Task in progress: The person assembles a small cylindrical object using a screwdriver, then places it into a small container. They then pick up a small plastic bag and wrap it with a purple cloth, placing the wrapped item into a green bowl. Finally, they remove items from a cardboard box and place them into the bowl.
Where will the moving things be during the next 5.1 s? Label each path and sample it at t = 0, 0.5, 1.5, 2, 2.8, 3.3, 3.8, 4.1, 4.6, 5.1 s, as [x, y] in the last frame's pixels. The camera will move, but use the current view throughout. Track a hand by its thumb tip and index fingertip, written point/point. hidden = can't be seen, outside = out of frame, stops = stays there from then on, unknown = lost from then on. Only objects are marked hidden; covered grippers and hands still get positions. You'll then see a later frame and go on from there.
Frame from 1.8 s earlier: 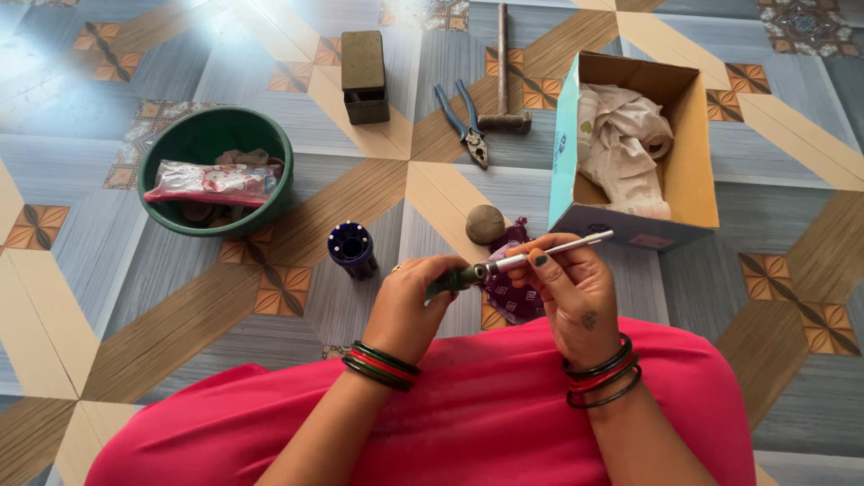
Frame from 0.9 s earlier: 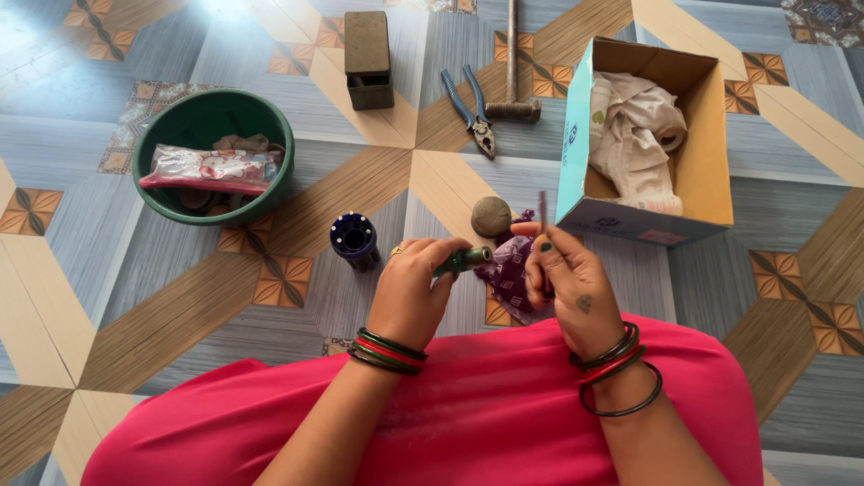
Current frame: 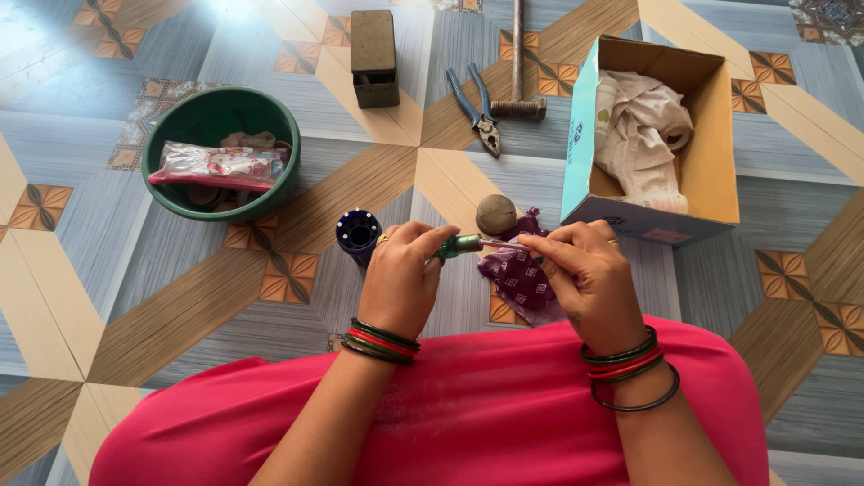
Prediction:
green screwdriver handle: [439, 247] [427, 243] [425, 277] [421, 253] [422, 247] [424, 248] [421, 259] [426, 266] [429, 269] [428, 282]
metal screwdriver shaft with socket end: [529, 248] [529, 263] [524, 281] [522, 279] [520, 280] [518, 287] [521, 288] [533, 280] [534, 260] [528, 262]
left hand: [434, 260]/[456, 231] [429, 249]/[456, 230] [433, 287]/[451, 261] [436, 256]/[448, 244] [424, 251]/[438, 240] [427, 245]/[442, 239] [436, 271]/[442, 258] [448, 280]/[453, 260] [452, 288]/[457, 265] [453, 291]/[464, 283]
right hand: [543, 257]/[525, 234] [529, 270]/[519, 252] [520, 292]/[505, 270] [511, 283]/[502, 266] [505, 280]/[509, 284] [509, 279]/[504, 306] [503, 289]/[501, 278] [535, 266]/[531, 262] [555, 234]/[557, 267] [547, 254]/[556, 261]

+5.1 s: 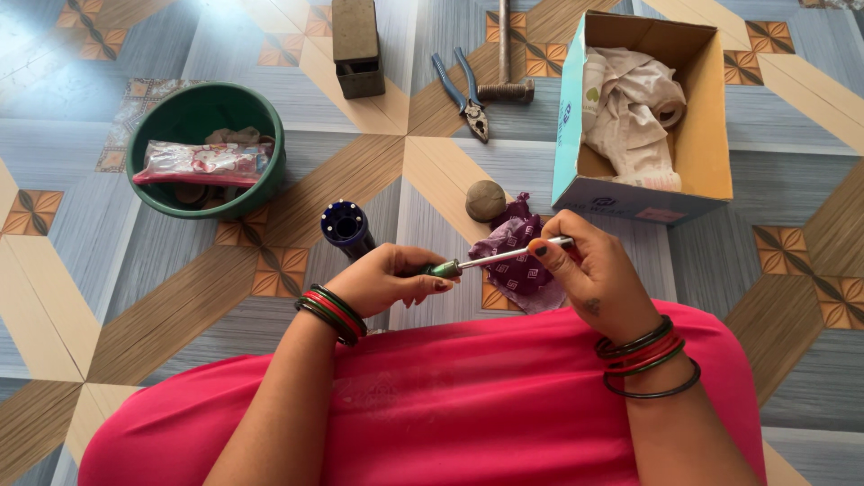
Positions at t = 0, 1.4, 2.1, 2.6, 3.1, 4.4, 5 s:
green screwdriver handle: [419, 277] [408, 296] [416, 291] [422, 289] [418, 293] [416, 285] [420, 275]
left hand: [443, 285]/[455, 277] [438, 277]/[449, 295] [449, 279]/[456, 297] [448, 288]/[457, 291] [449, 292]/[457, 303] [445, 286]/[446, 283] [460, 281]/[451, 268]
right hand: [534, 243]/[544, 250] [533, 255]/[529, 240] [547, 237]/[540, 253] [546, 238]/[540, 254] [542, 245]/[534, 259] [536, 248]/[525, 245] [543, 226]/[539, 249]

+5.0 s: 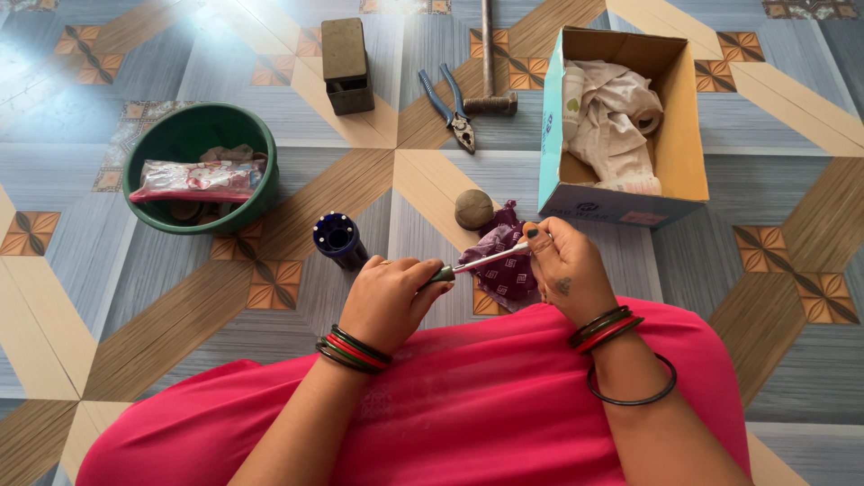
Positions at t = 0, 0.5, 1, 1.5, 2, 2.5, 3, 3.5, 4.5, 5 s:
green screwdriver handle: [409, 279] [404, 273] [408, 298] [401, 281] [388, 306] [394, 286] [390, 263] [398, 285] [401, 266] [405, 273]
metal screwdriver shaft with socket end: [501, 255] [503, 263] [502, 278] [494, 257] [484, 264] [485, 257] [491, 253] [490, 259] stops
left hand: [449, 284]/[440, 272] [448, 279]/[441, 266] [436, 298]/[437, 314] [435, 283]/[430, 275] [425, 287]/[431, 310] [428, 283]/[426, 270] [433, 270]/[429, 255] [431, 287]/[440, 287] [434, 275]/[436, 253] [438, 283]/[449, 266]
right hand: [529, 228]/[527, 250] [520, 226]/[534, 272] [531, 233]/[549, 274] [517, 226]/[521, 259] [508, 246]/[511, 259] [511, 238]/[508, 254] [514, 230]/[519, 265] [510, 245]/[515, 258] [500, 239]/[507, 265] [508, 239]/[502, 254]

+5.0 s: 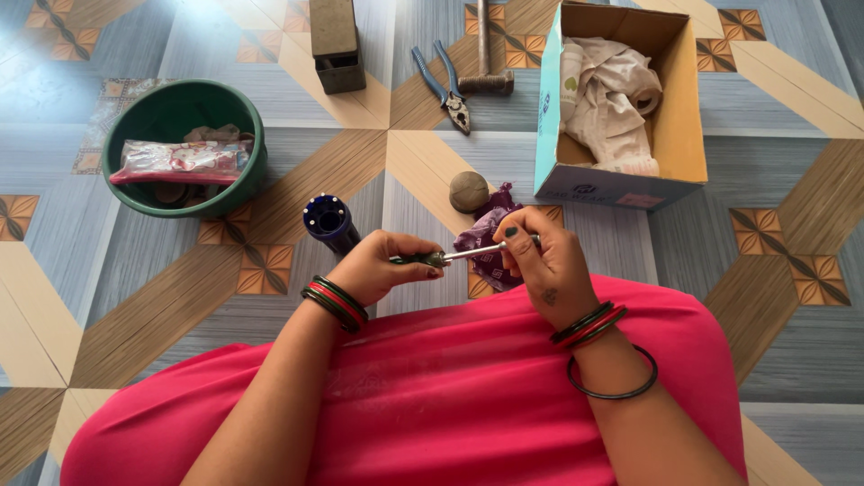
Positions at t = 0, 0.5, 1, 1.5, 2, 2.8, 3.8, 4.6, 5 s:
green screwdriver handle: [401, 262] [400, 276] [404, 257] [442, 260] [461, 250] [476, 259] [482, 250] [462, 267] [468, 291]
metal screwdriver shaft with socket end: [493, 248] [490, 259] [485, 221] [431, 166] [367, 201] [417, 215] [392, 202] [378, 221] [387, 225]
left hand: [435, 272]/[445, 255] [436, 287]/[445, 269] [435, 262]/[442, 249] [438, 230]/[456, 223] [324, 170]/[357, 181] [407, 196]/[432, 194] [379, 186]/[394, 183] [327, 173]/[349, 197] [334, 165]/[359, 193]
right hand: [506, 227]/[500, 243] [503, 237]/[496, 248] [540, 214]/[490, 201] [430, 278]/[428, 275] [454, 261]/[458, 234] [456, 262]/[462, 252] [470, 258]/[469, 252] [454, 273]/[461, 273] [471, 265]/[460, 306]

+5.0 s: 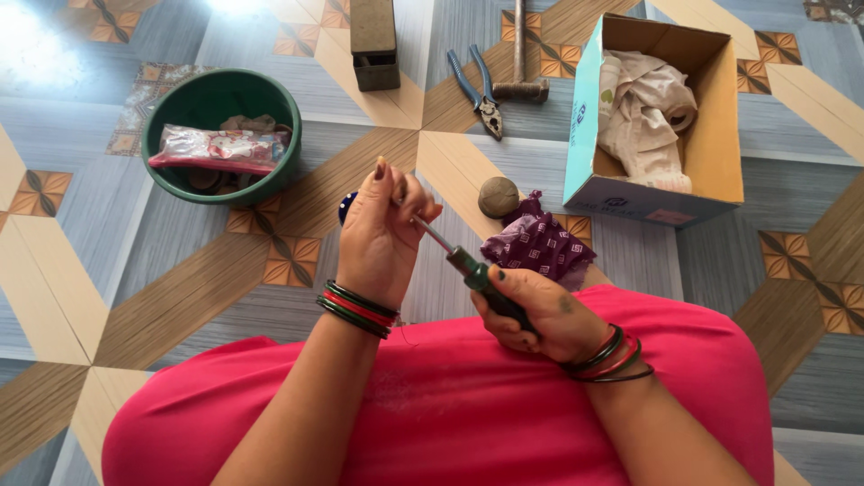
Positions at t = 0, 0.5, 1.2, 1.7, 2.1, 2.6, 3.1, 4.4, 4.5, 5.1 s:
green screwdriver handle: [494, 292] [495, 273] [507, 276] [473, 256] [463, 265] [492, 285] [488, 292] [493, 286] [496, 290] [490, 284]
metal screwdriver shaft with socket end: [420, 221] [421, 200] [432, 187] [460, 164] [565, 235] [580, 247] [574, 248] [580, 241] stops
left hand: [373, 159]/[396, 188] [400, 175]/[433, 192] [457, 201]/[489, 227] [487, 229]/[494, 227] [492, 259]/[491, 258] [528, 287]/[507, 277] [525, 295]/[519, 309] [540, 289]/[515, 290] [542, 286]/[519, 300] [533, 283]/[500, 283]
right hand: [498, 266]/[485, 307] [494, 269]/[483, 291] [513, 256]/[498, 290] [486, 261]/[481, 247] [649, 176]/[616, 211] [652, 177]/[640, 237] [646, 169]/[632, 230] [655, 162]/[642, 226] [663, 157]/[647, 225] [655, 162]/[646, 224]

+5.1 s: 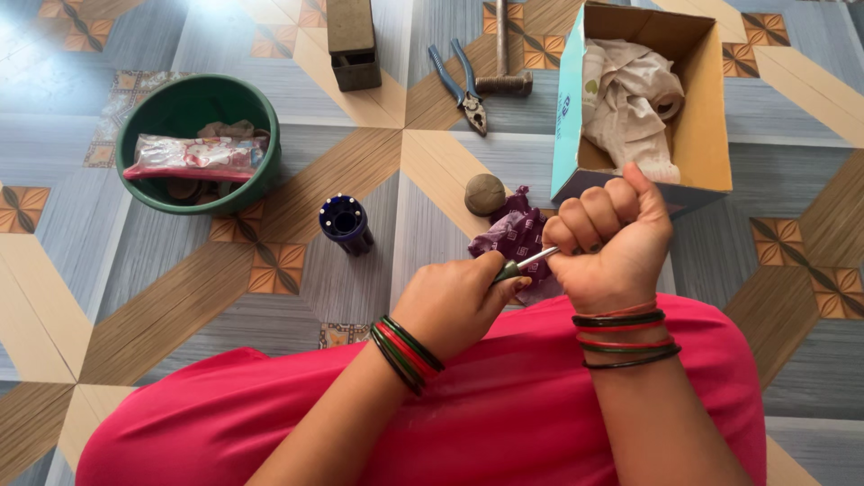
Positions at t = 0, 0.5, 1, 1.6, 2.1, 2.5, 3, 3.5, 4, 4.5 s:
green screwdriver handle: [477, 288] [419, 278] [416, 272] [415, 289] [415, 306] [414, 318] [408, 316] [392, 283] [409, 296] [412, 288]
metal screwdriver shaft with socket end: [567, 244] [514, 252] [519, 274] [514, 284] [513, 305] [512, 309] [509, 310] [502, 309] [510, 307] [514, 302]
left hand: [519, 286]/[487, 286] [468, 283]/[434, 288] [468, 281]/[427, 274] [454, 305]/[421, 292] [454, 321]/[425, 309] [459, 333]/[441, 326] [459, 330]/[435, 324] [444, 306]/[426, 292] [447, 314]/[431, 305] [452, 307]/[431, 293]
right hand: [635, 162]/[629, 224] [496, 264]/[515, 247] [497, 273]/[525, 283] [493, 292]/[538, 291] [490, 308]/[534, 313] [491, 317]/[538, 315] [490, 315]/[533, 317] [481, 312]/[494, 328] [466, 308]/[486, 303] [470, 300]/[489, 304]

